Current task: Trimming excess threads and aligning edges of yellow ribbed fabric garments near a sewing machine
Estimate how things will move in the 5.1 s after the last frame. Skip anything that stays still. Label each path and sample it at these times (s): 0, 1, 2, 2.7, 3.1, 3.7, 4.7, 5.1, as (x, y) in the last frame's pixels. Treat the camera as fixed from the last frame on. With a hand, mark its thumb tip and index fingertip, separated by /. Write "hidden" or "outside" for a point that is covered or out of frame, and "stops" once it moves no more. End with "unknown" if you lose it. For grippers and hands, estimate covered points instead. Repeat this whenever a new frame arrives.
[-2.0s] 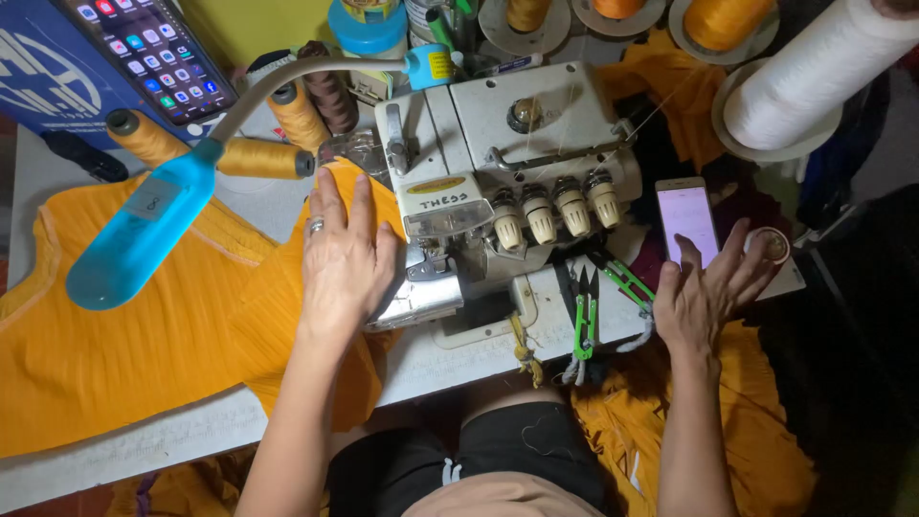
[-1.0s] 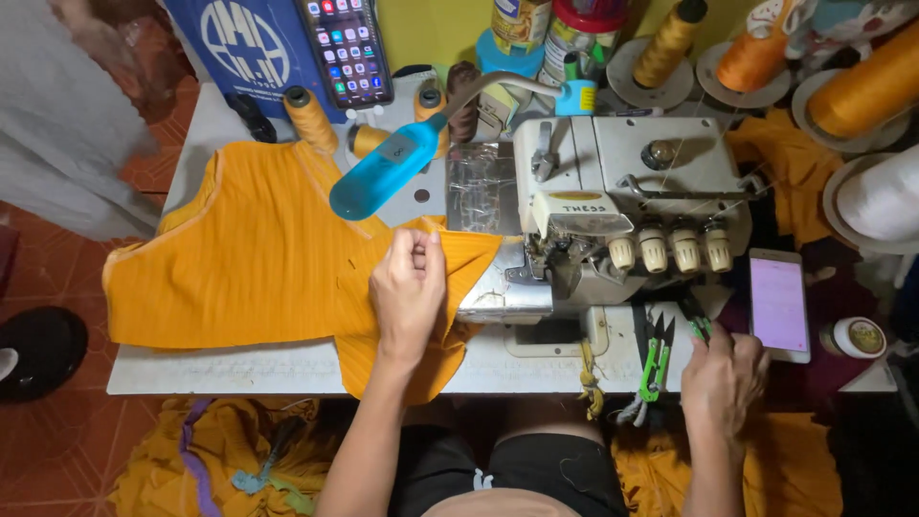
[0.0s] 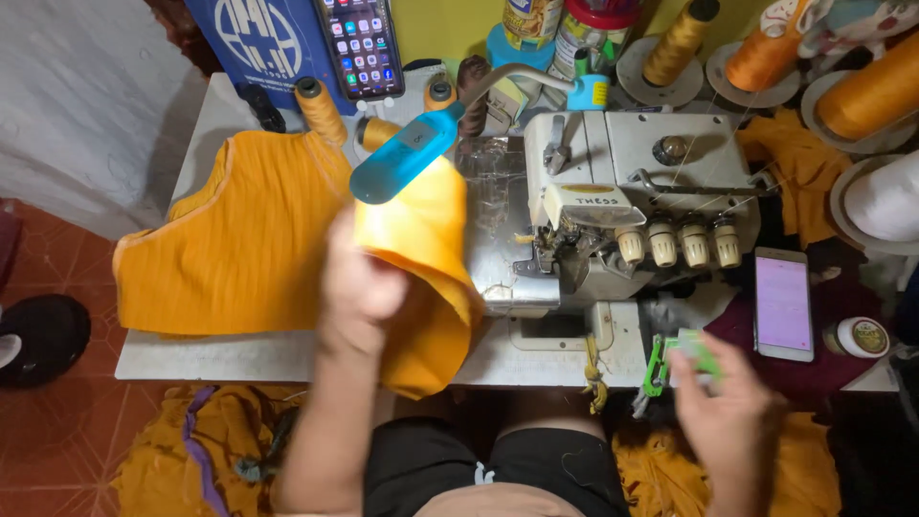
green thread snips: (692, 352) (726, 341) stops
yellow ribbed garment: (416, 280) (322, 273) (526, 342) (511, 305) (497, 291) (488, 282) (491, 260) (495, 243)
left hand: (373, 198)/(401, 189) (447, 327)/(450, 310) (547, 313)/(543, 268) (537, 256)/(528, 203) (523, 204)/(514, 161) (479, 114)/(455, 115) (538, 296)/(529, 248) (537, 253)/(525, 202)
right hand: (672, 359)/(694, 335) (479, 429)/(492, 308) (561, 402)/(544, 398) (543, 396)/(529, 407) (544, 380)/(534, 398) (544, 332)/(528, 328) (538, 363)/(568, 317) (535, 353)/(541, 323)

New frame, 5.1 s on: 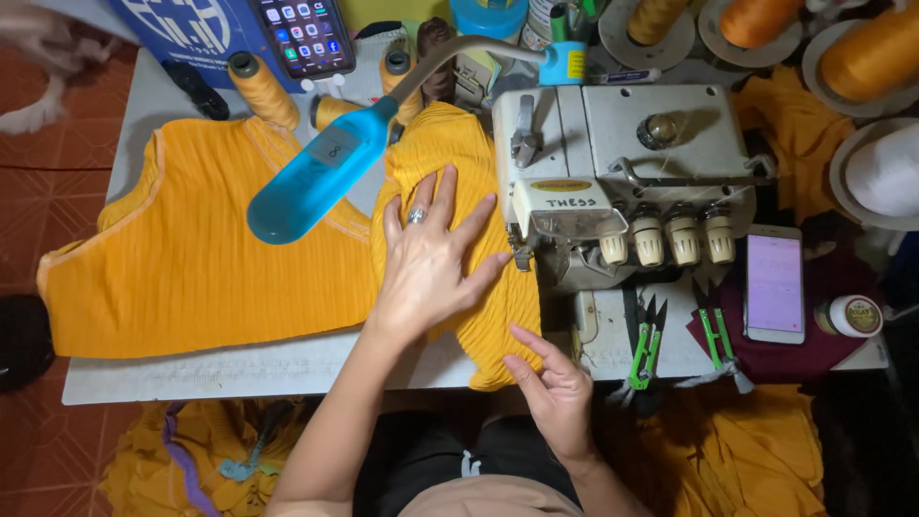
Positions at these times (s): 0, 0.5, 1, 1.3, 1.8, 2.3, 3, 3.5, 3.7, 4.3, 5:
yellow ribbed garment: (459, 244) (460, 239) (446, 214) (422, 237) (434, 240) (460, 276) (449, 300) (457, 299) (454, 296) (459, 294) (449, 292)
left hand: (504, 256)/(490, 197) (482, 172)/(471, 123) (430, 116)/(415, 119) (400, 172)/(388, 166) (523, 321)/(536, 274) (487, 261)/(464, 232) (450, 267)/(476, 258) (474, 279)/(513, 273) (505, 294)/(503, 293) (522, 263)/(506, 259) (507, 270)/(486, 262)
right hand: (509, 361)/(514, 328) (496, 329)/(498, 296) (462, 314)/(457, 287) (468, 316)/(457, 304) (550, 345)/(544, 320) (513, 330)/(506, 320) (508, 334)/(505, 328) (518, 333)/(512, 329) (519, 334)/(512, 330) (565, 329)/(521, 321) (506, 349)/(505, 339)

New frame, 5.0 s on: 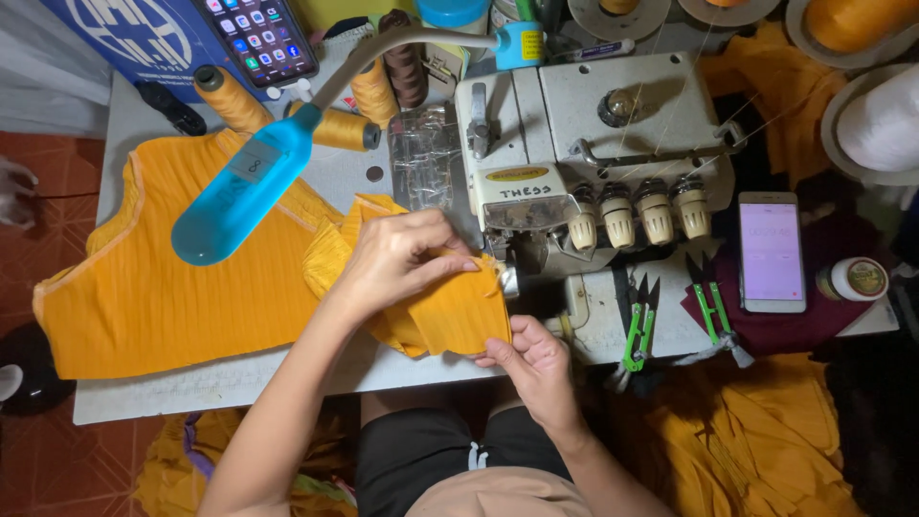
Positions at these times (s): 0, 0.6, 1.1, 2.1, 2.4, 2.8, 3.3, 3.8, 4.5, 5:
green thread snips: (711, 302) (711, 302) (711, 302) (709, 306) (717, 306) (596, 319) (487, 263) (691, 296) stops
yellow ribbed garment: (424, 290) (408, 281) (417, 268) (413, 203) (420, 234) (426, 237) (431, 237) (431, 244) (481, 396) (477, 376)
left hand: (475, 264)/(454, 258) (465, 304)/(474, 264) (481, 303)/(473, 291) (431, 188)/(423, 151) (385, 252)/(370, 212) (394, 264)/(377, 224) (410, 289)/(401, 287) (423, 343)/(410, 337) outside (344, 485)/(344, 462)
right hand: (489, 342)/(488, 332) (504, 360)/(494, 340) (509, 340)/(498, 320) (688, 324)/(723, 311) (718, 343)/(723, 322) (611, 349)/(602, 313) (467, 287)/(472, 263) (673, 315)/(696, 301) (472, 346)/(472, 333) (415, 402)/(410, 384)

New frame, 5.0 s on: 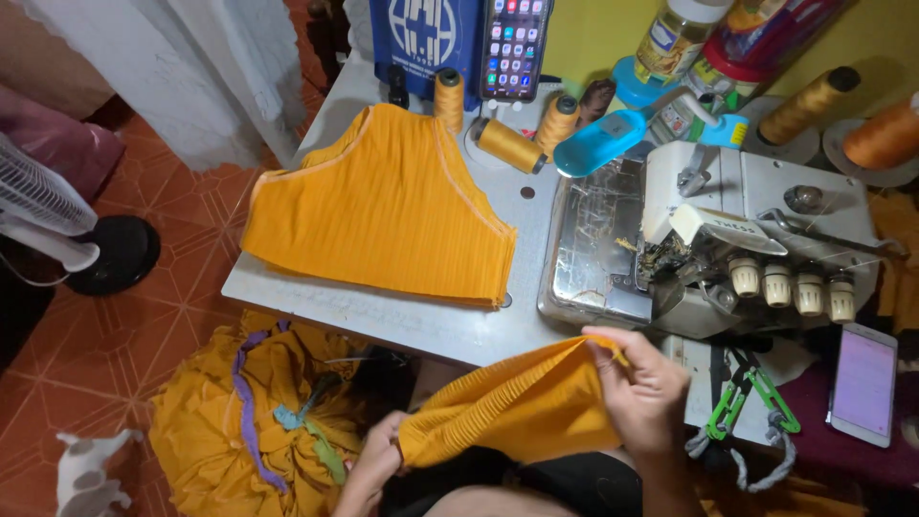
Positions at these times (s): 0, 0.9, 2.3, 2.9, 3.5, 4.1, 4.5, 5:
yellow ribbed garment: (517, 405) (393, 320) (358, 221) stops
yellow ribbed garment: hidden hidden outside outside (644, 432) (557, 445) (544, 317) (581, 309)
left hand: (416, 432)/(416, 416) (153, 257)/(159, 243) (485, 418)/(492, 409) (675, 507)/(689, 514) (621, 453)/(649, 434) (451, 396)/(480, 376) (580, 199)/(552, 165) (644, 303)/(648, 275)
right hand: (593, 343)/(591, 329) (561, 284)/(543, 269) outside outside (679, 445)/(674, 417) (620, 435)/(627, 456) (624, 410)/(615, 411) (634, 397)/(623, 406)

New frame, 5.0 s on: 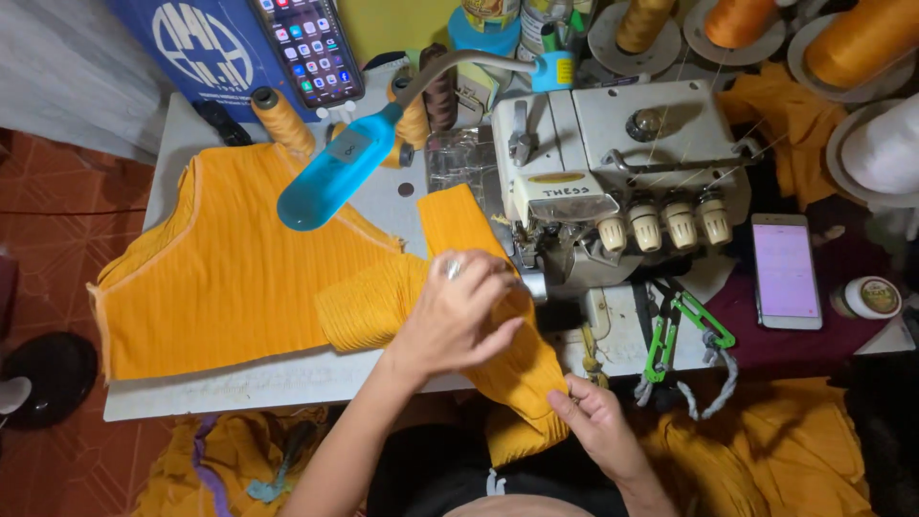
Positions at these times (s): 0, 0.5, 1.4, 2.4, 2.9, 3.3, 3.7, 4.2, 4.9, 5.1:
yellow ribbed garment: (467, 323) (454, 343) (492, 488) (507, 341) (512, 347) (505, 327) (498, 310) (478, 290) (479, 263) (480, 268)
left hand: (510, 309)/(502, 279) (420, 243)/(422, 241) (370, 494)/(395, 473) (508, 309)/(505, 279) (517, 303)/(516, 267) (517, 292)/(515, 243) (505, 258)/(496, 203) (477, 169)/(478, 133) (445, 306)/(446, 328) (473, 347)/(471, 359)
right hand: (551, 396)/(544, 407) (573, 421)/(594, 445) (589, 495)/(647, 505) (569, 474)/(577, 481) (574, 457)/(581, 471) (569, 457)/(580, 475) (548, 448)/(581, 467) (532, 388)/(524, 399) (537, 337)/(525, 341) (546, 322)/(530, 324)

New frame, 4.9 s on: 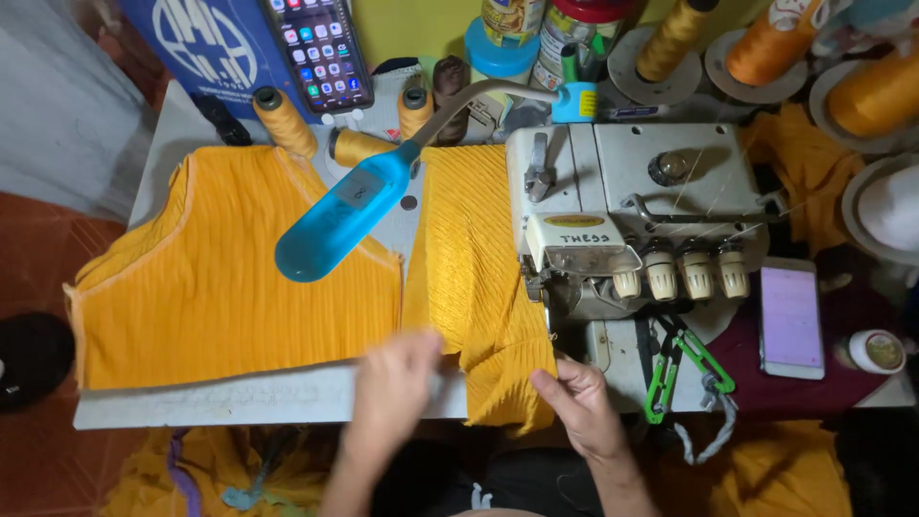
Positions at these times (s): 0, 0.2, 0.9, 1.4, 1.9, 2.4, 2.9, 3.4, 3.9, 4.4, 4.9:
yellow ribbed garment: (481, 287) (482, 292) (470, 300) (460, 290) (460, 265) (462, 256) (457, 279) (459, 267) (461, 303) (417, 299) (457, 323)
left hand: (443, 334)/(441, 355) (468, 376)/(465, 389) (424, 235)/(430, 236) (519, 343)/(519, 308) (502, 263)/(506, 219) (487, 194)/(472, 161) (454, 259)/(449, 222) (532, 335)/(545, 297) (431, 256)/(398, 236) (326, 264)/(326, 234) (512, 314)/(493, 301)
right hand: (536, 373)/(524, 376) (547, 359)/(530, 358) (515, 418)/(517, 389) (512, 414)/(543, 367) (506, 359)/(514, 327) (474, 346)/(491, 314) (508, 362)/(505, 352) (548, 370)/(542, 356) (519, 363)/(513, 346) (519, 364)/(515, 350) (528, 371)/(525, 352)

